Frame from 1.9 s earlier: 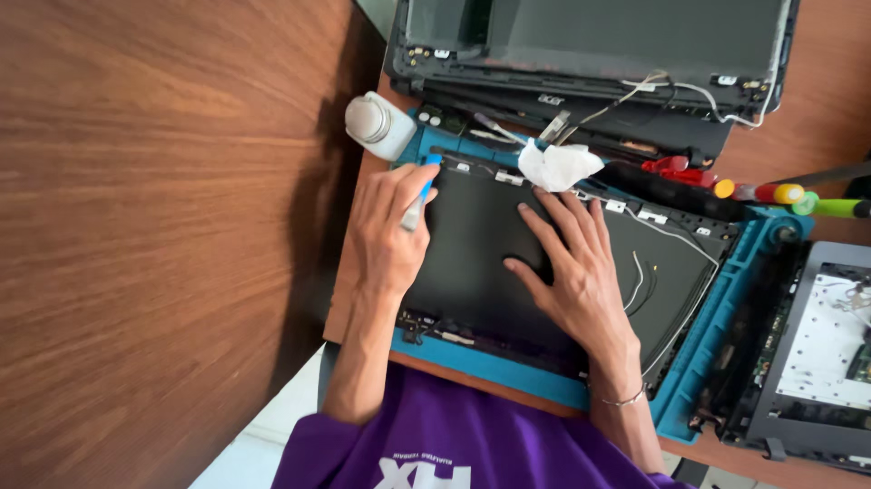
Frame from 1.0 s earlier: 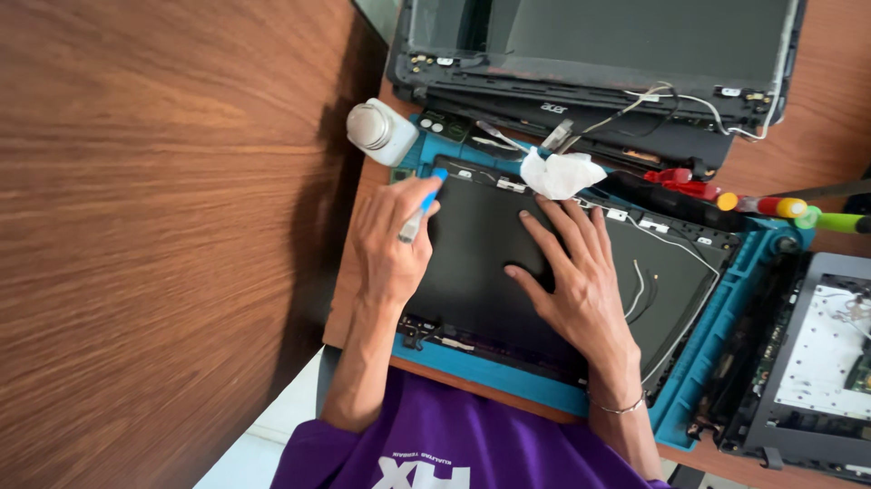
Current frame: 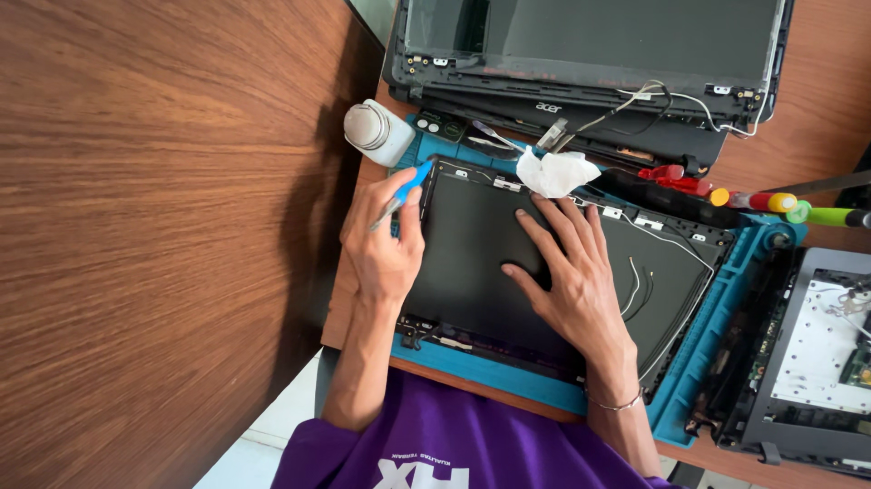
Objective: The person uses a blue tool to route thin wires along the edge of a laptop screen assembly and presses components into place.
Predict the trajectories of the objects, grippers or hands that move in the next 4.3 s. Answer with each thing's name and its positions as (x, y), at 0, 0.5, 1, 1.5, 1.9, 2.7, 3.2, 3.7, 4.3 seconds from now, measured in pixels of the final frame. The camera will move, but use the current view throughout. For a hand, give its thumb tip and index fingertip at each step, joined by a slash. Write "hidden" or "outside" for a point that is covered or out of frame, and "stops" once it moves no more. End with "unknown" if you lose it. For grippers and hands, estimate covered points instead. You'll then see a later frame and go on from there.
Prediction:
blue and silver utility knife: (403, 193) (407, 200) (412, 224) (411, 240) (392, 244) (389, 290) (389, 307) (368, 326) (386, 335)
left hand: (414, 187)/(408, 174) (423, 193)/(413, 177) (426, 217)/(417, 203) (425, 231)/(413, 217) (405, 237)/(394, 226) (403, 282)/(394, 270) (404, 299)/(393, 287) (384, 314)/(373, 308) (402, 327)/(391, 319)
right hand: (506, 268)/(522, 212) (506, 270)/(521, 214) (507, 273)/(521, 217) (506, 278)/(521, 222) (505, 278)/(520, 223) (504, 284)/(520, 230) (502, 287)/(517, 235) stops

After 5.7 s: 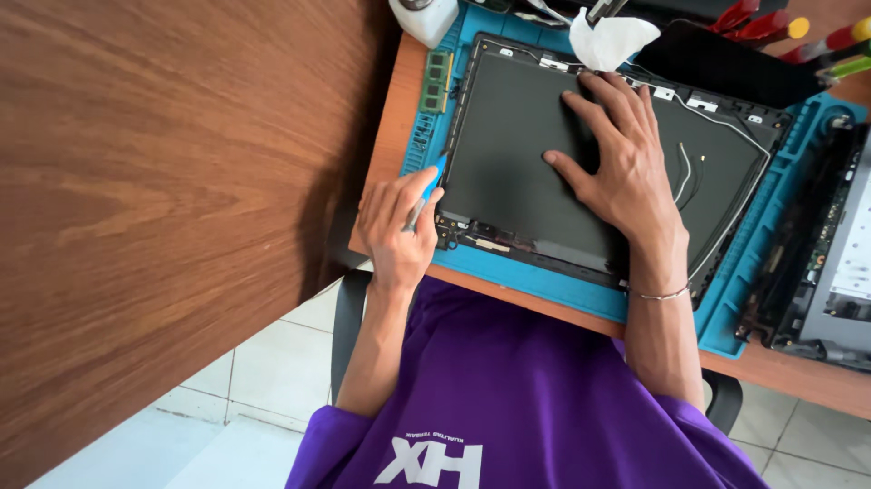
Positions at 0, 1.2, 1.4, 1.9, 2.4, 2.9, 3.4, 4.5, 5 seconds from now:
blue and silver utility knife: (425, 194) (407, 230) (417, 229) (417, 225) (407, 248) (407, 255) (414, 260) (410, 248) (400, 242)
left hand: (440, 187)/(431, 169) (423, 219)/(415, 207) (432, 221)/(424, 208) (431, 218)/(425, 204) (422, 241)/(411, 235) (423, 244)/(413, 232) (432, 252)/(423, 237) (423, 242)/(417, 232) (414, 230)/(407, 221)

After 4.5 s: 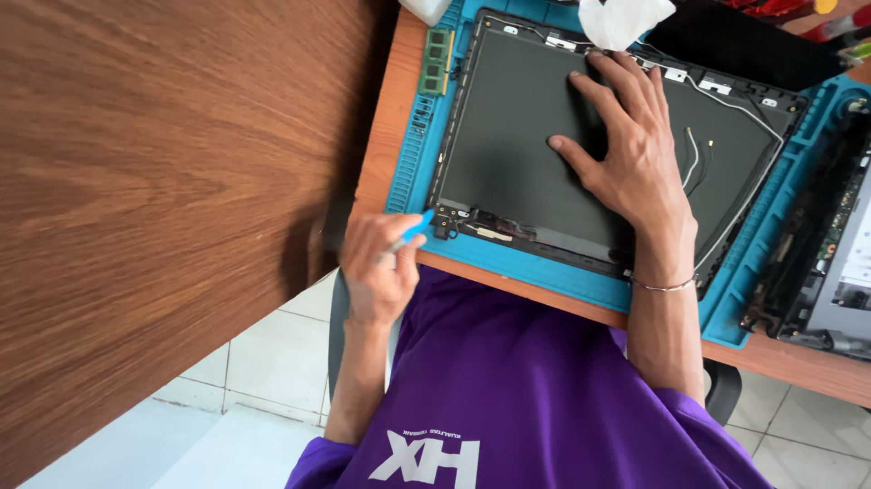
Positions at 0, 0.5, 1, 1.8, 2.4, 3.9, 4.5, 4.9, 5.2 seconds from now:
blue and silver utility knife: (408, 235) (397, 229) (414, 213) (426, 186) (421, 155) (420, 197) (416, 228) (400, 227) (404, 242)
left hand: (421, 229)/(415, 218) (412, 216)/(405, 207) (430, 204)/(422, 196) (441, 179)/(435, 167) (436, 146)/(430, 135) (437, 190)/(431, 177) (436, 219)/(426, 209) (420, 220)/(412, 213) (420, 232)/(414, 222)

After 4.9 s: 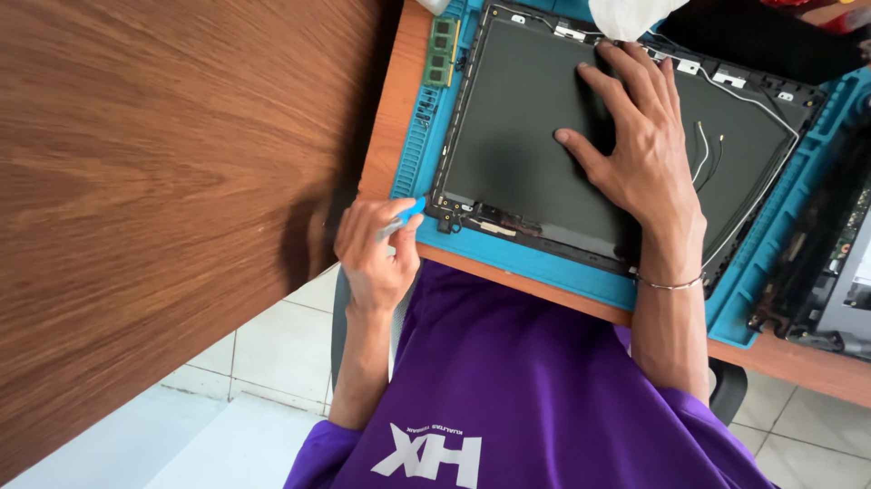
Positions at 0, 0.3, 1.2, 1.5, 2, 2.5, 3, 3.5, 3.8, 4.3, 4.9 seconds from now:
blue and silver utility knife: (401, 219) (405, 234) (408, 236) (417, 241) (421, 240) (396, 237) (409, 236) (424, 231) (425, 231) (409, 224) (445, 259)
left hand: (422, 212)/(413, 205) (422, 224)/(415, 214) (424, 225)/(418, 216) (431, 230)/(427, 219) (431, 232)/(429, 218) (402, 222)/(400, 211) (423, 225)/(417, 214) (438, 224)/(434, 212) (437, 223)/(436, 210) (423, 212)/(423, 201) (456, 248)/(456, 237)
right hand: (560, 137)/(584, 69) (560, 137)/(585, 69) (559, 138)/(587, 70) (558, 137)/(584, 69) (559, 137)/(584, 69) (560, 135)/(584, 66) (561, 136)/(588, 67) (563, 136)/(587, 67) (563, 136)/(588, 67) (561, 135)/(586, 69) (550, 228)/(558, 157)

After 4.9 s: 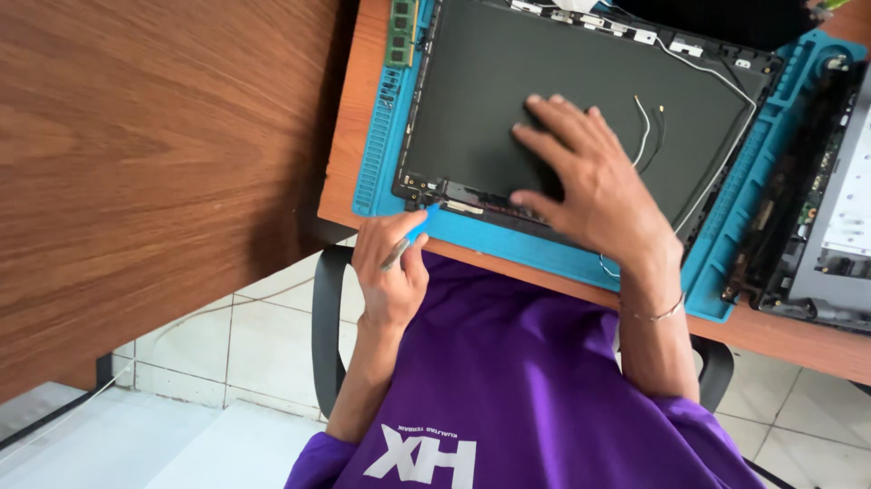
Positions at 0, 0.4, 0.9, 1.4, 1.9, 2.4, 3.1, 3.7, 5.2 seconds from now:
blue and silver utility knife: (411, 236) (431, 250) (432, 241) (424, 241) (430, 234) (432, 230) (420, 240) (433, 244) (438, 237)
left hand: (423, 225)/(420, 213) (436, 237)/(440, 226) (437, 229)/(441, 218) (431, 225)/(435, 215) (440, 221)/(442, 211) (444, 221)/(442, 208) (431, 226)/(431, 214) (435, 234)/(441, 222) (442, 228)/(449, 219)
right hand: (516, 200)/(518, 127) (520, 227)/(518, 170) stops

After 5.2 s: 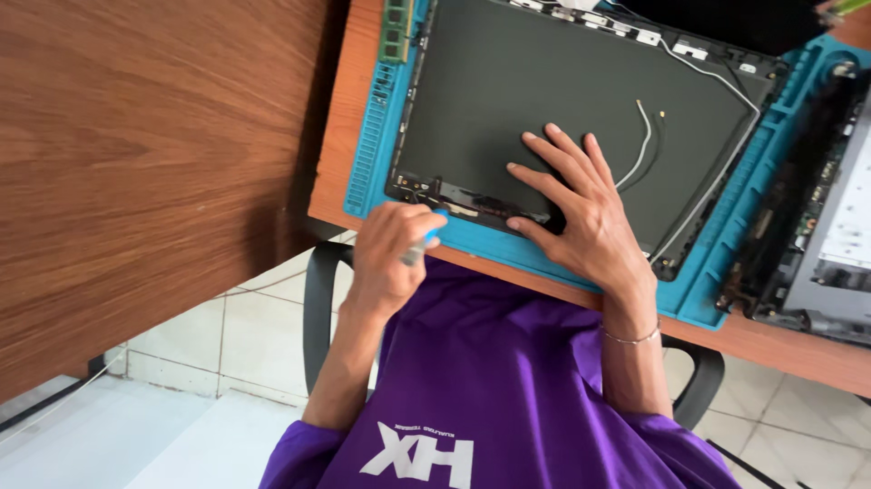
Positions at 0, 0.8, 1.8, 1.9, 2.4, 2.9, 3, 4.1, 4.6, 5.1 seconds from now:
blue and silver utility knife: (427, 236) (439, 244) (455, 240) (465, 247) (464, 249) (404, 250) (400, 250) (436, 259) (457, 268) (464, 264)
left hand: (432, 227)/(438, 218) (449, 235)/(452, 223) (460, 232)/(467, 219) (469, 242)/(480, 229) (469, 242)/(476, 230) (414, 235)/(415, 226) (411, 237)/(411, 227) (447, 246)/(436, 238) (470, 255)/(456, 247) (480, 251)/(467, 241)
right hand: (513, 226)/(511, 167) (514, 226)/(512, 168) (526, 228)/(525, 184) (530, 232)/(529, 190) (555, 240)/(556, 205) stops

